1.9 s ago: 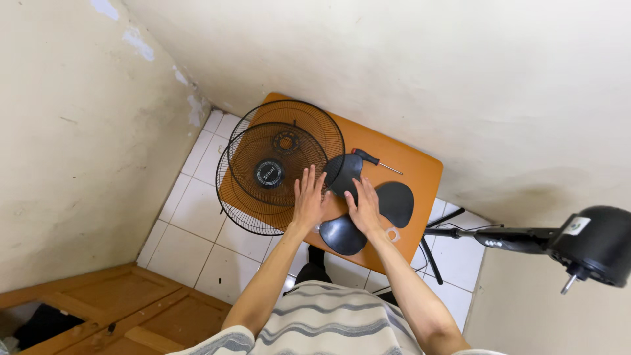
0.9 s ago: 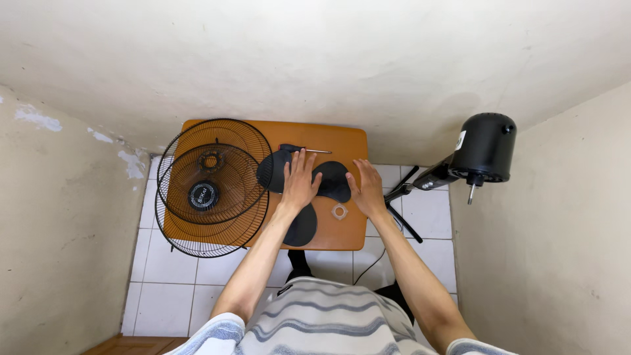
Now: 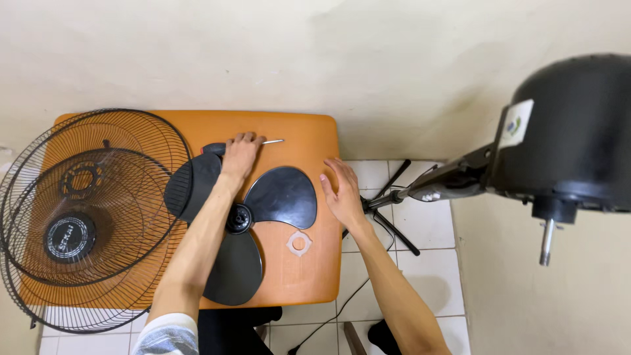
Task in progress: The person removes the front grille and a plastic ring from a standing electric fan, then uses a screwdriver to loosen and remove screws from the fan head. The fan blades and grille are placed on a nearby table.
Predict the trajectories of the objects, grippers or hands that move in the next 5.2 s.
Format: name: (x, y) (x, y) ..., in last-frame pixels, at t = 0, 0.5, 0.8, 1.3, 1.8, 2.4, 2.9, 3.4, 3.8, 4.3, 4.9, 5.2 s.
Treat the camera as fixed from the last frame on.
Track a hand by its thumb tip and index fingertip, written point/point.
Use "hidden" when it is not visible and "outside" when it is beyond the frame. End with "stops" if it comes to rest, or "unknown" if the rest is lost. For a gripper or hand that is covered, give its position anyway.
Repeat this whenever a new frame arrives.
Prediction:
screwdriver with black and red handle: (246, 145) (350, 166) (443, 238) (538, 202) (486, 177) (494, 245) (511, 276) outside outside outside outside outside
black standing fan body with motor head: (458, 179) (458, 179) (458, 179) (458, 179) (447, 160) (447, 228) (459, 244) (480, 295) (466, 283) (469, 279) stops
left hand: (253, 148)/(262, 138) (349, 167)/(351, 153) (448, 218)/(445, 195) (451, 166)/(439, 136) (443, 145)/(441, 133) (449, 206)/(440, 186) (479, 266)/(470, 201) outside outside outside (627, 289)/outside (623, 290)/outside
right hand: (322, 178)/(328, 162) (370, 207)/(380, 185) (426, 243)/(422, 217) (519, 183)/(498, 175) (467, 164)/(470, 148) (474, 231)/(475, 206) (492, 261)/(482, 236) outside/(593, 342) outside outside outside outside

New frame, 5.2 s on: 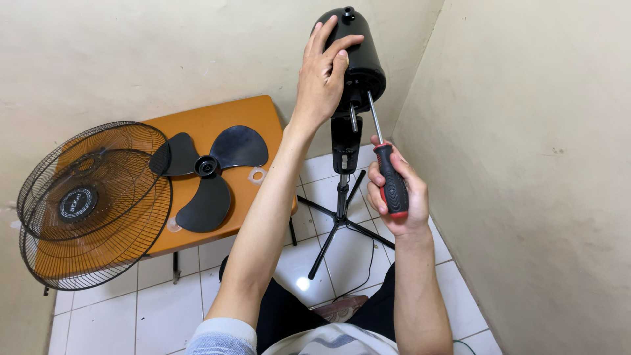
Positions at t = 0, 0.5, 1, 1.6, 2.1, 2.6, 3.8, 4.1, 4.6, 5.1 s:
left hand: (340, 52)/(358, 40) (339, 54)/(356, 40) (338, 56)/(355, 42) (341, 56)/(357, 42) (366, 65)/(358, 42) (364, 66)/(358, 43) stops
right hand: (398, 154)/(374, 141) (387, 154)/(369, 144) (400, 159)/(368, 151) (393, 161)/(369, 159) (394, 154)/(368, 156) (396, 154)/(372, 153) (393, 150)/(369, 155) (395, 149)/(376, 162) (391, 147)/(374, 161) (392, 147)/(371, 150)

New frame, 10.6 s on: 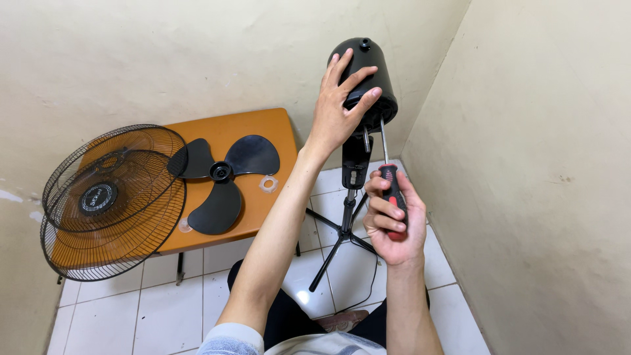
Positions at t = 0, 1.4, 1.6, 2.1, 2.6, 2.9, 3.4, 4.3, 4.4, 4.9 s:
right hand: (401, 175)/(384, 177) (402, 176)/(384, 176) (402, 176)/(389, 176) (401, 175)/(386, 175) (401, 175)/(387, 175) (399, 175)/(382, 178) (399, 176)/(386, 178) (398, 179)/(385, 182) (400, 182)/(385, 182) (391, 194)/(400, 181)

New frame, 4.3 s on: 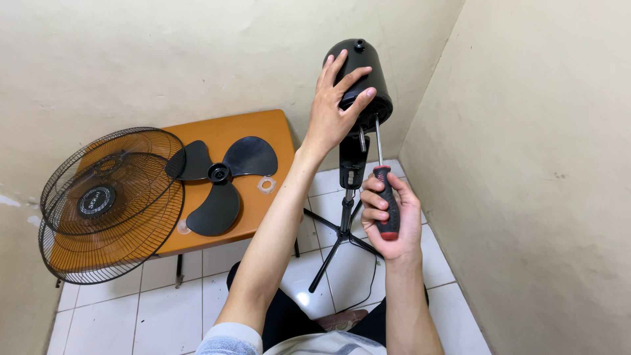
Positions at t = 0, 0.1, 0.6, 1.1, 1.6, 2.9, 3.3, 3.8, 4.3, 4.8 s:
screwdriver with black and red handle: (382, 175) (381, 175) (390, 170) (396, 165) (401, 153) (411, 150) (414, 146) (409, 135) (404, 137) (402, 132)
black standing fan body with motor head: (353, 161) (353, 161) (351, 160) (344, 150) (346, 148) (353, 155) (354, 156) (351, 152) stops
left hand: (373, 93)/(369, 72) (373, 93)/(369, 71) (371, 91)/(366, 69) (375, 93)/(368, 71) (371, 85)/(364, 65) (381, 76)/(373, 56) (385, 72)/(377, 52) (384, 63)/(374, 42) stops
right hand: (394, 176)/(381, 180) (395, 179)/(381, 179) (387, 191)/(396, 178) (400, 186)/(414, 179) (415, 174)/(434, 169) (409, 174)/(442, 163) (412, 175)/(457, 160) (412, 166)/(445, 153) (408, 163)/(437, 154) (402, 162)/(428, 148)

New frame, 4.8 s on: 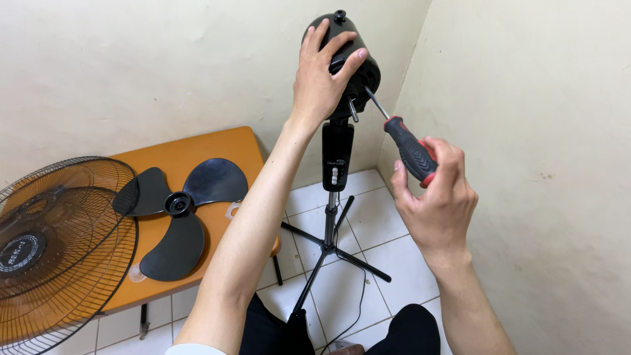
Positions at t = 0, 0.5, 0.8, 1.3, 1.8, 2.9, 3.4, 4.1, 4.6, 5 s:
right hand: (399, 163)/(430, 144) (401, 165)/(444, 149) (399, 163)/(433, 153) (401, 159)/(451, 138) (408, 160)/(452, 140) (411, 158)/(433, 148) (414, 152)/(452, 133) (429, 151)/(461, 133) (410, 163)/(449, 147) (413, 162)/(446, 151)

